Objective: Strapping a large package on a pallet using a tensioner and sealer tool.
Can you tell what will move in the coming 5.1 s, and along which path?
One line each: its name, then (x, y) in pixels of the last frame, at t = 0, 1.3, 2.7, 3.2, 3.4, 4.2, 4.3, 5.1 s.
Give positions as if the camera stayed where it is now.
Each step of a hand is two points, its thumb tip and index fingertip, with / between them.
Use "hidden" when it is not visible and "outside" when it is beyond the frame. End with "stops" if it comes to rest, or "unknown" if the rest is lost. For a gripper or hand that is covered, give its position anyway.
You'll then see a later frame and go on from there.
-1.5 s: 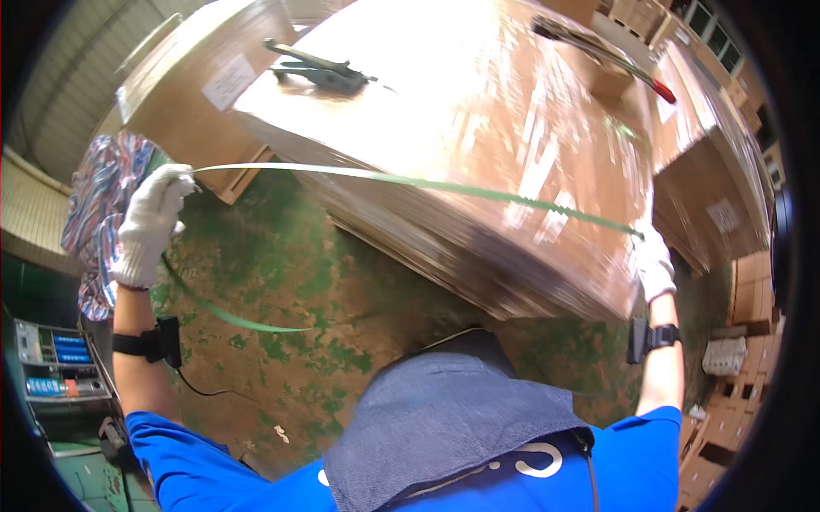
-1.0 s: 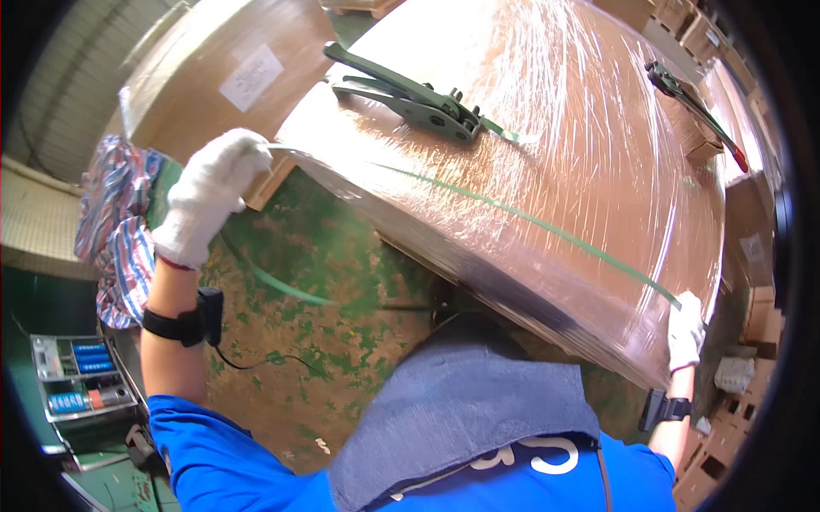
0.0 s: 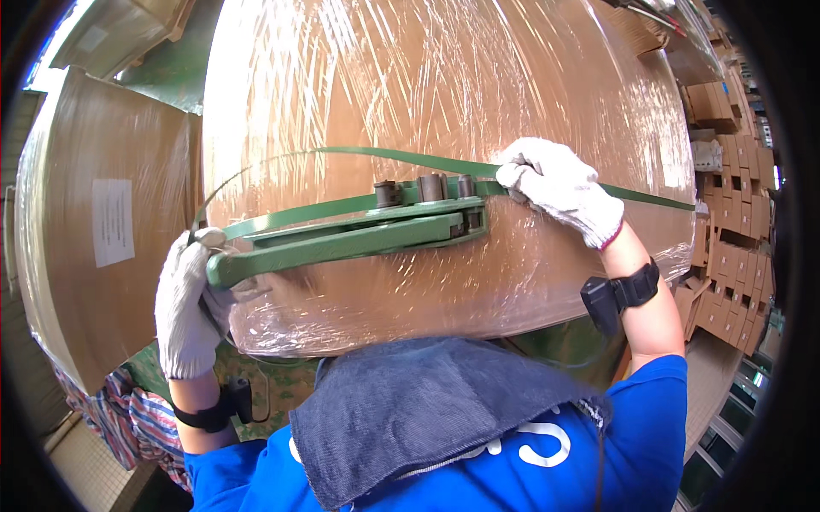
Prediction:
green plastic strap: (397, 155) (417, 156) (443, 167) (424, 168) (419, 173) (487, 187) (485, 179) (659, 236)
green strap tensioner: (384, 227) (389, 233) (427, 214) (417, 224) (410, 229) (400, 218) (402, 225) (427, 226)
left hand: (195, 250)/(205, 230) (195, 258)/(220, 226) (344, 207)/(350, 151) (367, 213)/(378, 138) (361, 229)/(378, 159) (313, 268)/(307, 206) (303, 270)/(295, 216) (307, 256)/(306, 208)
right hand: (507, 175)/(506, 178) (487, 231)/(497, 190) (482, 229)/(489, 177) (478, 237)/(484, 188) (477, 235)/(488, 187) (523, 236)/(542, 149) (630, 251)/(639, 107) (622, 187)/(620, 160)

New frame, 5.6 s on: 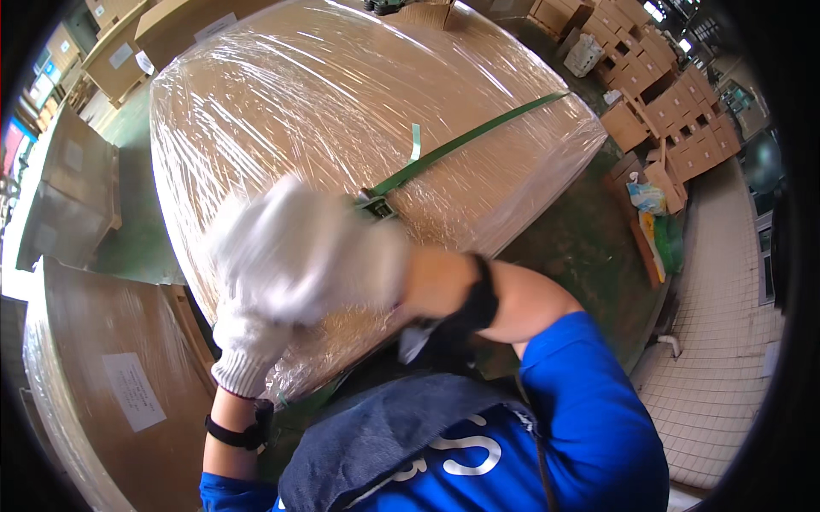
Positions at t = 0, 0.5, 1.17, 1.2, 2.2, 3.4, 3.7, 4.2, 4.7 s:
green plastic strap: (429, 159) (422, 153) (443, 160) (441, 159) (412, 170) (436, 171) (436, 172) (433, 162) (444, 156)
green strap tensioner: (372, 209) (348, 214) hidden hidden (344, 230) (337, 246) stops
small cardboard box of metal seals: (423, 13) (423, 13) (423, 13) (423, 13) (423, 13) outside (399, 3) (426, 52) (418, 58)
left hand: (292, 316)/(268, 282) (293, 297)/(270, 264) (304, 312)/(292, 294) (295, 308)/(289, 294) (300, 293)/(276, 272) (395, 194)/(392, 189) (418, 189)/(406, 184) (407, 182)/(400, 177) (417, 179)/(409, 176)
right hand: (270, 284)/(263, 288) (242, 323)/(235, 308) (266, 311)/(257, 298) (254, 322)/(241, 305) (438, 156)/(436, 145) (415, 23)/(413, 10) (410, 27)/(416, 19) (440, 101)/(449, 87) (437, 78)/(436, 73)

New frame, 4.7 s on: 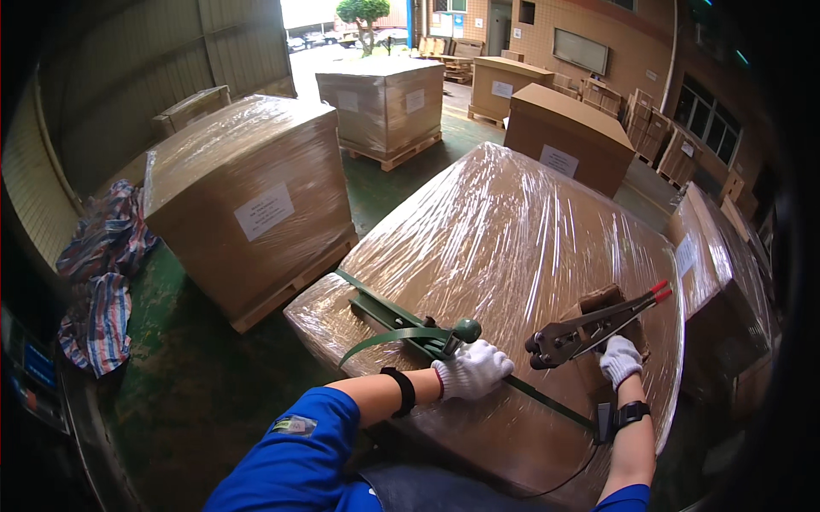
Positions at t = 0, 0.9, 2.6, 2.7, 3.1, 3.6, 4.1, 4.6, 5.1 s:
green plastic strap: (528, 390) (522, 388) (518, 386) (518, 386) (517, 388) (518, 387) (517, 386) (519, 388) (505, 381)
small metal strap seal: hidden (588, 341) (515, 373) (515, 373) hidden hidden hidden hidden hidden
right hand: (603, 353)/(608, 350) (604, 343)/(601, 329) (535, 372)/(527, 368) (533, 372)/(526, 368) (528, 367)/(518, 356) (532, 377)/(523, 358) (521, 358)/(517, 352) (535, 375)/(525, 379) (520, 390)/(519, 383)

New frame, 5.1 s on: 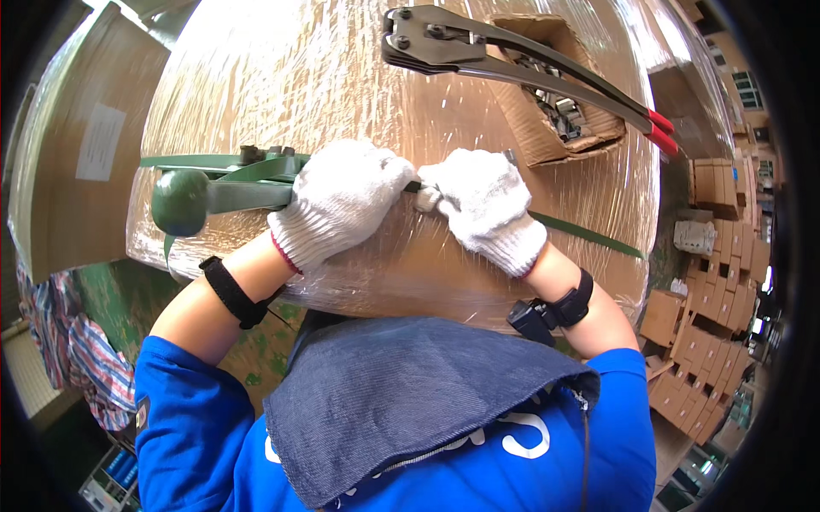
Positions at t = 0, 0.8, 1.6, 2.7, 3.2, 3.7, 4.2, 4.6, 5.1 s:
green plastic strap: (413, 187) (447, 192) (447, 192) (414, 188) (423, 189) (416, 189) (478, 204) stops
red-handled strap sealer: (510, 60) (510, 60) (510, 60) (510, 60) (510, 60) (510, 60) (510, 60) (515, 71) (547, 381)
small metal strap seal: hidden hidden hidden (411, 181) (422, 186) (433, 192) (446, 198) stops
small metal strap seal: (510, 157) hidden (463, 151) stops
left hand: (391, 188)/(400, 175) (395, 186)/(394, 182) (397, 193)/(393, 181) (379, 188)/(384, 184) (381, 190)/(386, 187) (382, 188)/(398, 183) (403, 243)/(425, 177) (375, 320)/(397, 273) unknown
right hand: (442, 194)/(435, 183) (493, 149)/(482, 119) (508, 177)/(504, 154) (439, 181)/(430, 181) (457, 174)/(440, 171) (446, 194)/(445, 186) (541, 83)/(511, 67) (522, 45)/(505, 50) (539, 388)/(493, 352)

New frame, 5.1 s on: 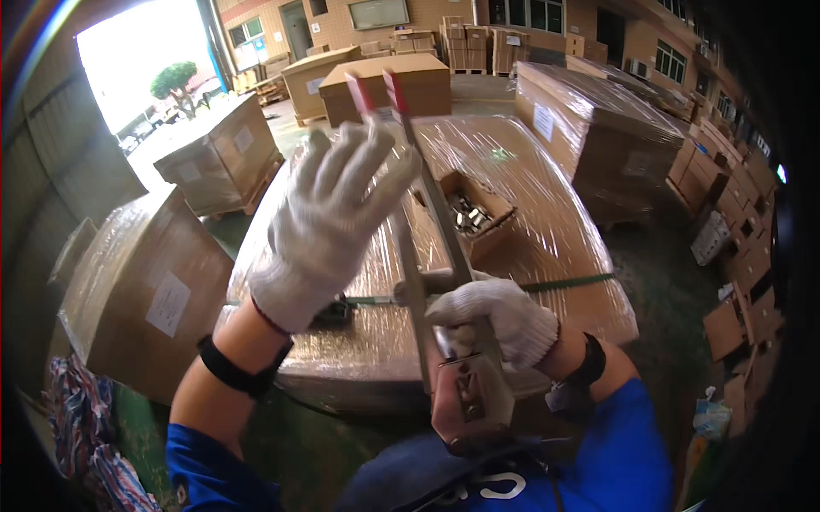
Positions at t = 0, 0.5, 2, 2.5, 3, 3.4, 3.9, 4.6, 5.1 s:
red-handled strap sealer: (438, 294) (430, 323) (357, 258) (328, 384) (425, 303) (389, 277) (408, 271) (394, 314) (291, 371)
left hand: (361, 205)/(398, 161) (213, 450)/(205, 441) outside outside/(146, 490) unknown
right hand: (441, 304)/(415, 301) (533, 18)/(505, 31) (380, 75)/(368, 82) (188, 269)/(218, 237) (349, 88)/(344, 85) (396, 155)/(404, 157) (419, 148)/(411, 157) (328, 242)/(311, 215) (220, 308)/(224, 286)

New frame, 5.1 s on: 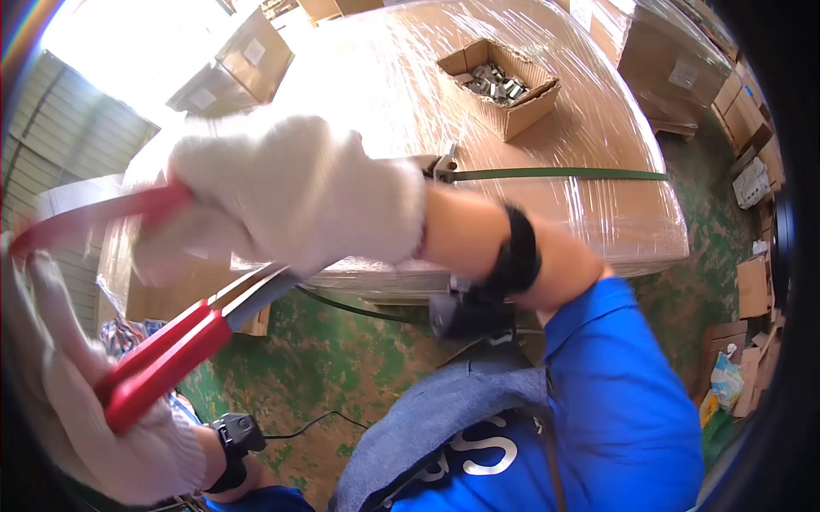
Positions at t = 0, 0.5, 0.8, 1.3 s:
red-handled strap sealer: (275, 278) (422, 187) (476, 111) (466, 109)
left hand: (65, 350)/(35, 321) (372, 420)/(353, 405) (411, 364)/(391, 344) (468, 191)/(438, 173)
right hand: (176, 216)/(191, 190) (367, 91)/(366, 96) (375, 60)/(389, 52) (475, 78)/(463, 61)

